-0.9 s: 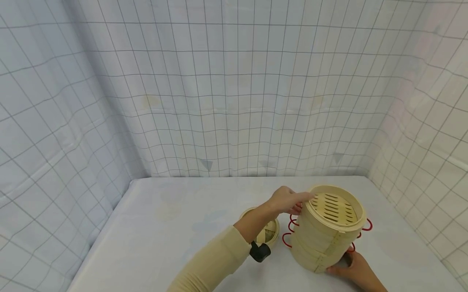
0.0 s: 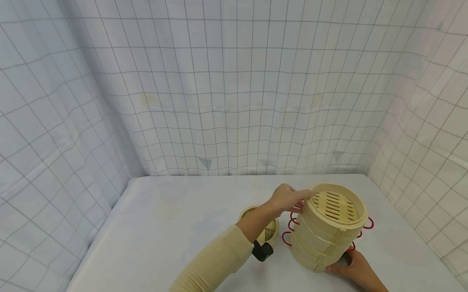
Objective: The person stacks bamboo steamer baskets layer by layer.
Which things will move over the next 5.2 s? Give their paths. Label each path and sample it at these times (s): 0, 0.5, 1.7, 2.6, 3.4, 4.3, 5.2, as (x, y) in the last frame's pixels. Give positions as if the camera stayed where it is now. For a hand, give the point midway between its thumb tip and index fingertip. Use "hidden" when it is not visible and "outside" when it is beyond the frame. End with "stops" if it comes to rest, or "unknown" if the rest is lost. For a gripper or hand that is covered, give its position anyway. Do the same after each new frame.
round woven bamboo steamer lid: (261, 227) (261, 227) (259, 227) (257, 199) (306, 168) (347, 194) (344, 201)
left hand: (301, 199) (295, 192) (254, 222) (251, 195) (298, 158) (338, 183) (338, 189)

